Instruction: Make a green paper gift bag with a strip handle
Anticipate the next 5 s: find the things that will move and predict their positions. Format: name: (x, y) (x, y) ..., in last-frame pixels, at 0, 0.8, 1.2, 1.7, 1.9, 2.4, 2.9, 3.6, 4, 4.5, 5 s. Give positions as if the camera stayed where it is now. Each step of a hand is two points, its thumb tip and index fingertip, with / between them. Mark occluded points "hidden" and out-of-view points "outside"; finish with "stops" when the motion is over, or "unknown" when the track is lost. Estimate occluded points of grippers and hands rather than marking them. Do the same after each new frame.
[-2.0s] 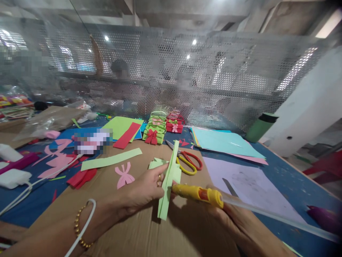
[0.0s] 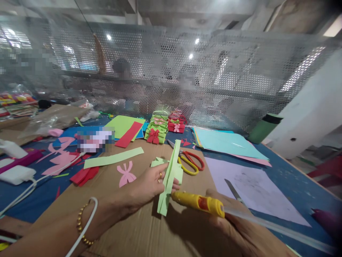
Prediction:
yellow hot glue gun: (201, 203) (259, 170) (252, 189) (257, 192) stops
folded light green paper strip: (169, 178) (170, 177) (173, 182) (180, 188) (181, 189) (181, 196) (179, 201) (178, 203) (177, 204) (175, 205) (171, 204)
left hand: (175, 192)/(180, 171) (179, 189)/(182, 172) (181, 193)/(184, 174) (181, 197)/(188, 176) (181, 200)/(189, 178) (183, 190)/(188, 185) (189, 197)/(179, 205) (184, 194)/(178, 203) (186, 196)/(180, 203) (184, 200)/(179, 209) (181, 195)/(175, 205)
right hand: (208, 216)/(208, 227) (257, 181)/(254, 181) (252, 181)/(248, 177) (191, 177)/(195, 188) (191, 180)/(197, 191) (192, 182)/(201, 192) (189, 191)/(192, 199) (184, 196)/(189, 200) (183, 192)/(192, 199) (182, 195)/(189, 200) (188, 183)/(186, 186)

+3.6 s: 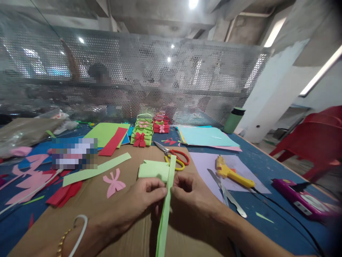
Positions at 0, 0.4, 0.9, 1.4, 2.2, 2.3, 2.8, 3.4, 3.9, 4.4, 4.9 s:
folded light green paper strip: (167, 198) (166, 200) (165, 201) (161, 201) (157, 209) (157, 207) (157, 211) (161, 212) (158, 194) (159, 191) (163, 191)
left hand: (171, 189)/(167, 199) (173, 190)/(169, 198) (172, 194)/(168, 204) (169, 191)/(164, 201) (172, 196)/(169, 206) (171, 196)/(169, 205) (176, 193)/(172, 204) (173, 200)/(173, 214) (163, 173)/(163, 184) (161, 174)/(161, 187) (167, 181)/(166, 188)
right hand: (172, 191)/(177, 193) (171, 188)/(179, 192) (170, 190)/(177, 193) (173, 178)/(173, 181) (169, 184)/(176, 193) (172, 177)/(177, 188) (173, 174)/(180, 187) (175, 178)/(182, 188) (160, 196)/(165, 208) (156, 205)/(165, 209) (159, 196)/(170, 207)

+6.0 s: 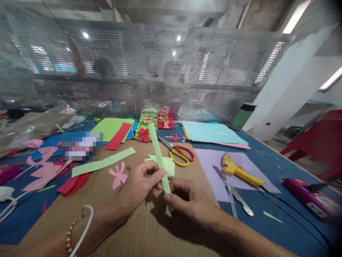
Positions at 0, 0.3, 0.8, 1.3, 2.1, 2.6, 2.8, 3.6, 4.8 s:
folded light green paper strip: (161, 169) (162, 169) (159, 176) (162, 199) (181, 210) (226, 203) (222, 203) (187, 177) (200, 178)
light green paper bag: (165, 166) (165, 166) (165, 166) (165, 166) (165, 166) (171, 174) (169, 181) (168, 188) (168, 188)
left hand: (167, 170)/(163, 180) (168, 170)/(165, 179) (159, 156)/(161, 165) (161, 161)/(168, 168) (170, 171)/(174, 173) (171, 172)/(172, 165) (171, 176)/(171, 170) (183, 171)/(182, 178) (176, 156)/(172, 159)
right hand: (162, 194)/(172, 204) (162, 198)/(173, 205) (162, 204)/(175, 213) (170, 184)/(172, 199) (174, 179)/(183, 195) (193, 177)/(201, 187) (192, 183)/(197, 191) (195, 145)/(198, 151) (228, 196)/(231, 206)

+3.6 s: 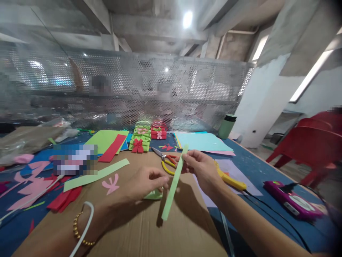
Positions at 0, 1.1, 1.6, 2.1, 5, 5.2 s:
yellow hot glue gun: (227, 179) (227, 179) (227, 179) (227, 179) hidden (213, 201)
folded light green paper strip: (175, 182) (186, 182) (179, 198) (164, 211) (165, 223) (164, 223)
left hand: (171, 177)/(171, 184) (165, 163)/(162, 166) (171, 170)/(169, 164) (173, 182)/(170, 172) (173, 194)/(175, 199) (172, 194)/(175, 196)
right hand: (181, 152)/(184, 158) (209, 197)/(214, 207) unknown

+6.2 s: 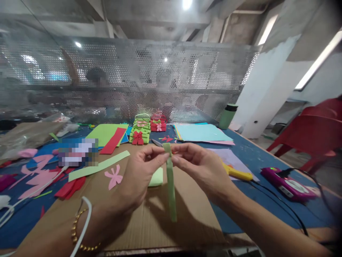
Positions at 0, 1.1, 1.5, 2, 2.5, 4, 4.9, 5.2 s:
folded light green paper strip: (170, 181) (170, 169) (168, 174) stops
left hand: (171, 155)/(168, 156) (155, 183)/(161, 170) (155, 184)/(162, 170) (155, 186)/(163, 170) (155, 187)/(163, 172) (158, 188)/(166, 170) (159, 188)/(162, 180) (159, 187)/(163, 180)
right hand: (170, 160)/(169, 157) (176, 172)/(177, 171) (175, 176)/(174, 177) (173, 177)/(173, 178) (173, 179)/(172, 178) (170, 176)/(171, 176) stops

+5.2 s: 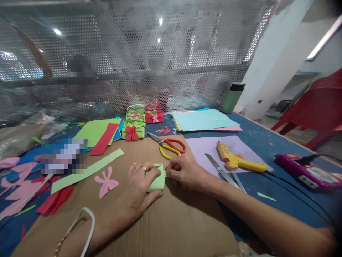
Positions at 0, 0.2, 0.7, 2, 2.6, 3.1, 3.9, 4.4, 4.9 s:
folded light green paper strip: (165, 173) (165, 173) (163, 174) (157, 176) (160, 127) (182, 129) (151, 223) (147, 227) (135, 232)
light green paper bag: (156, 180) (157, 180) (154, 181) (144, 187) (130, 172) (149, 199) (137, 206) (137, 205) (134, 203)
left hand: (158, 190)/(161, 180) (158, 190)/(162, 180) (154, 171)/(158, 170) (147, 176)/(147, 181) (133, 153)/(135, 156) (154, 176)/(152, 177) (144, 175)/(144, 177) (144, 174)/(147, 176) (142, 174)/(145, 175)
right hand: (168, 175)/(169, 175) (168, 174)/(168, 175) (167, 172)/(166, 176) (160, 173)/(160, 178) (156, 166)/(159, 176) (156, 158)/(160, 166) (149, 184)/(137, 176) (150, 190)/(142, 181) (148, 189)/(141, 179)

